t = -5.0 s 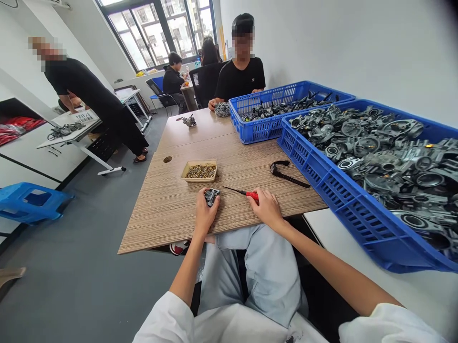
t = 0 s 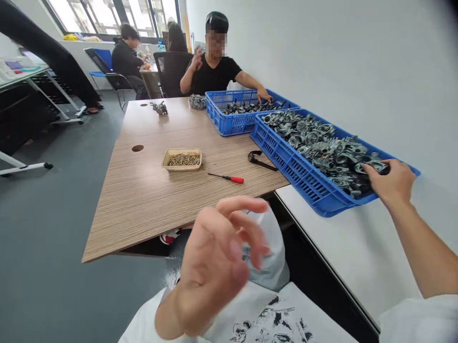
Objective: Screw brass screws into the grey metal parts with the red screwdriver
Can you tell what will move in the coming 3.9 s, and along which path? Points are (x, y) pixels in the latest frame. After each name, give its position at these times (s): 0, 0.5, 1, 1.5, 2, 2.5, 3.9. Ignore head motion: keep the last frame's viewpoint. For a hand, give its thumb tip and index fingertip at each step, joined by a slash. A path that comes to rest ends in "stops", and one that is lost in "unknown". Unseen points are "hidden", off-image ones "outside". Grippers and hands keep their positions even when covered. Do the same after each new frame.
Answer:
grey metal part: (374, 167) (302, 151) (199, 179) (194, 179) stops
left hand: (247, 265)/(237, 261) (227, 201)/(225, 192) (210, 189)/(193, 172) (202, 183)/(189, 170) (203, 182)/(187, 172) (203, 183)/(187, 173) (200, 183)/(192, 177)
right hand: (366, 160)/(381, 161) (286, 155)/(290, 148) (199, 170)/(202, 174) (200, 172)/(202, 172) unknown

